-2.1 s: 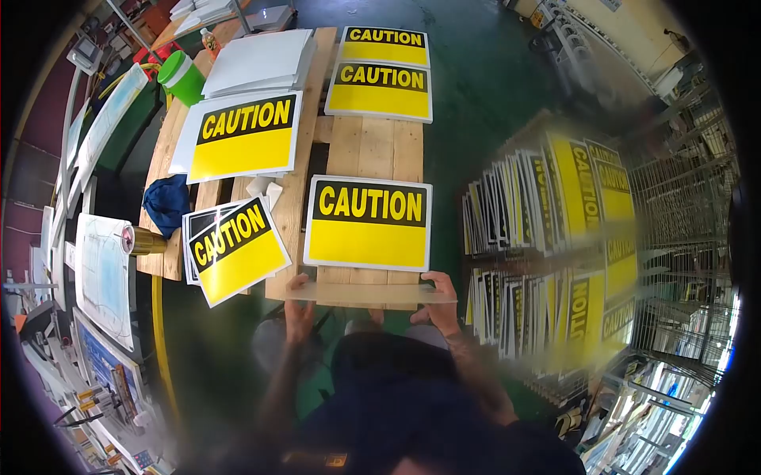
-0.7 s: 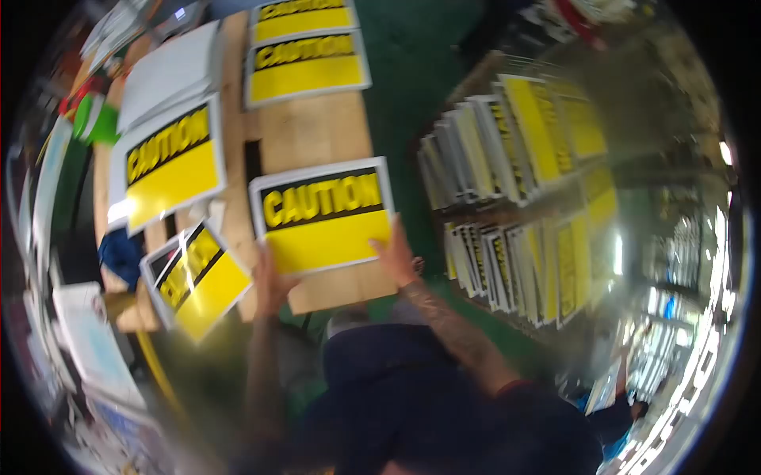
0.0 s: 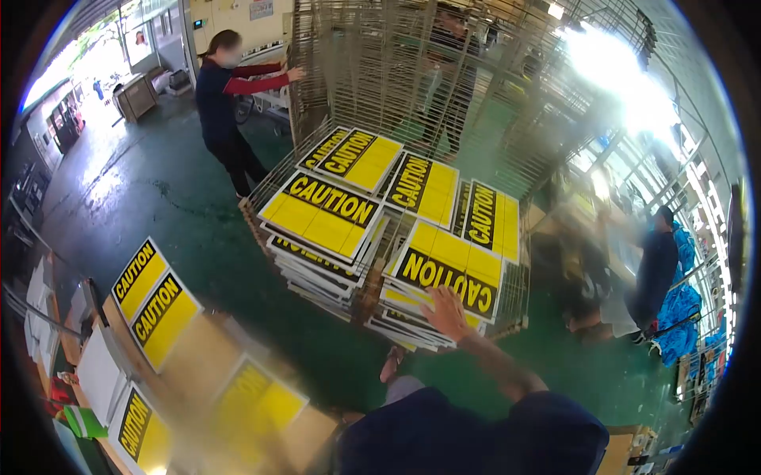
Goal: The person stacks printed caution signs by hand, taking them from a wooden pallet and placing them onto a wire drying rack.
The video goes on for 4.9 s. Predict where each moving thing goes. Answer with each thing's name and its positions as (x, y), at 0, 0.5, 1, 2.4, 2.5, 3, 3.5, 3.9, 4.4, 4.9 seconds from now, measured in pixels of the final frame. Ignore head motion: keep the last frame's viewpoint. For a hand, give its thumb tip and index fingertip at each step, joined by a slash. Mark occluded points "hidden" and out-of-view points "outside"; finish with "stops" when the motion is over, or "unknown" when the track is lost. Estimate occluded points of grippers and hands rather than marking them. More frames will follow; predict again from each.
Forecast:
bunch of yellow caution signs: (449, 271) (449, 271) (451, 270) (501, 218) (498, 219) (429, 194) (379, 165) (360, 161) (340, 144) (313, 198)
wire rack shelf: (392, 226) (436, 91) (438, 113) stops
left hand: (267, 415)/(241, 407) (352, 286)/(351, 284) (383, 255)/(370, 239) (483, 224)/(467, 200) (480, 225)/(466, 206) (407, 191)/(397, 180) (353, 161)/(348, 154) (331, 150)/(330, 144) (305, 144)/(309, 134) (303, 151)/(316, 155)
right hand: (425, 305)/(430, 289) (525, 87)/(529, 64) (491, 274)/(505, 264) (520, 251)/(523, 255) (521, 237)/(532, 234) (452, 200)/(461, 201) (404, 168)/(408, 167) (380, 166)/(386, 169) (370, 145)/(374, 148) (366, 205)/(367, 202)

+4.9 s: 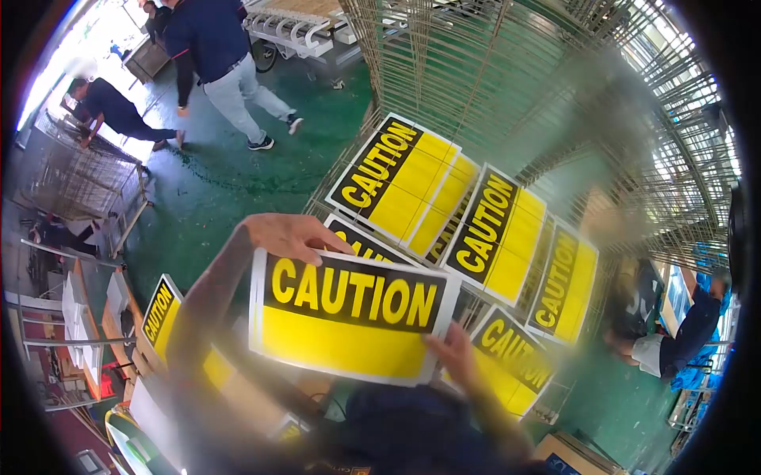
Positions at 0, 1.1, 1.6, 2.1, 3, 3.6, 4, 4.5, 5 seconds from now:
bunch of yellow caution signs: (351, 317) (358, 341) outside outside (292, 448) (297, 461) stops
bunch of yellow caution signs: (509, 360) (509, 360) (509, 360) (509, 360) (509, 360) (509, 360) (506, 371) (489, 380) (561, 329)
wire rack shelf: (466, 303) (466, 303) (466, 303) (466, 303) (466, 303) (459, 316) (626, 143) (585, 112) (622, 173)
left hand: (325, 266)/(351, 253) (290, 359)/(259, 335) outside outside (283, 462)/(272, 462) (293, 466)/(287, 457) (490, 364)/(484, 340) (463, 379)/(450, 345) (523, 357)/(516, 331)
right hand: (428, 334)/(430, 317) (436, 352)/(450, 329) outside outside/(342, 472) (315, 443)/(314, 426) (477, 428)/(489, 417) unknown

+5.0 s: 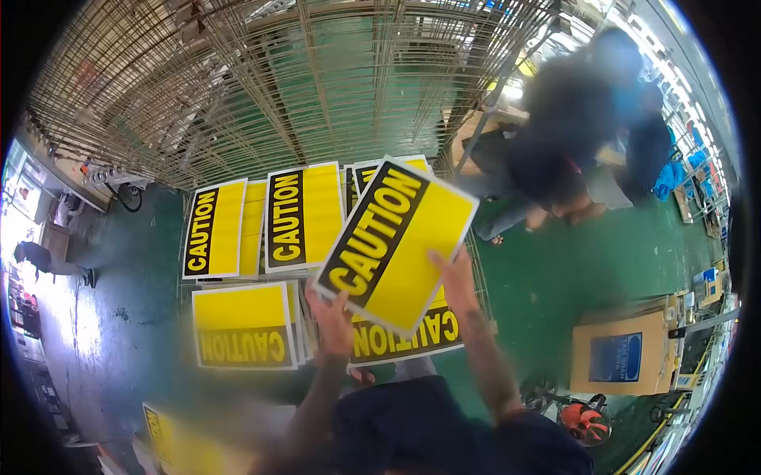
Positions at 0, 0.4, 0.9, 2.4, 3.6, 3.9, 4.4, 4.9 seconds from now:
bunch of yellow caution signs: (398, 243) (406, 216) (340, 217) (213, 242) (230, 357) outside outside outside
left hand: (343, 292)/(321, 275) (386, 249)/(365, 234) (304, 254)/(292, 241) (186, 255)/(179, 247) (245, 389)/(241, 389) outside outside outside
right hand: (434, 251)/(440, 236) (432, 212)/(448, 188) (371, 213)/(379, 208) (236, 239)/(243, 233) (224, 324)/(222, 302) (269, 468)/(261, 458) outside outside

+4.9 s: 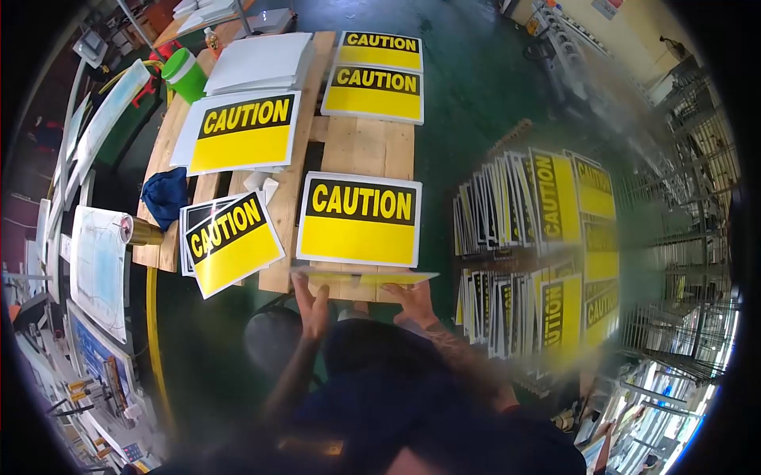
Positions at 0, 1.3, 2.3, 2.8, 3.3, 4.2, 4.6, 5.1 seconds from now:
bunch of yellow caution signs: (363, 278) (354, 216) (412, 221) (412, 221) hidden hidden hidden hidden
bunch of yellow caution signs: (558, 318) (558, 318) (558, 318) (560, 319) (579, 305) (593, 308) (591, 256) (585, 202)
wire rack shelf: (573, 259) (573, 259) (575, 253) (682, 209) (642, 235) stops
left hand: (327, 285)/(309, 262) (311, 231)/(298, 210) (491, 246)/(491, 235) (566, 304)/(578, 273) (595, 267)/(596, 257) (609, 283)/(609, 273) (600, 232)/(601, 223) (592, 173)/(594, 168)
right hand: (387, 285)/(389, 275) (409, 237)/(419, 225) (565, 292)/(570, 287) (711, 276)/(722, 262) (614, 322)/(625, 309) (608, 330)/(606, 332) (603, 276)/(603, 283) (601, 220)/(603, 227)

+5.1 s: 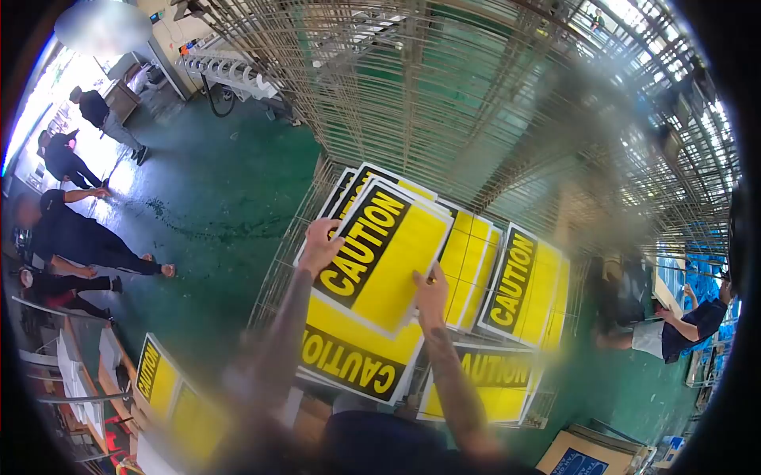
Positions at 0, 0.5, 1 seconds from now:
bunch of yellow caution signs: (383, 255) (362, 264) (337, 349)
left hand: (341, 242)/(339, 225) (332, 267)/(325, 242) (353, 397)/(335, 387)
right hand: (416, 274)/(429, 262) (414, 264)/(418, 267) (364, 323)/(376, 305)

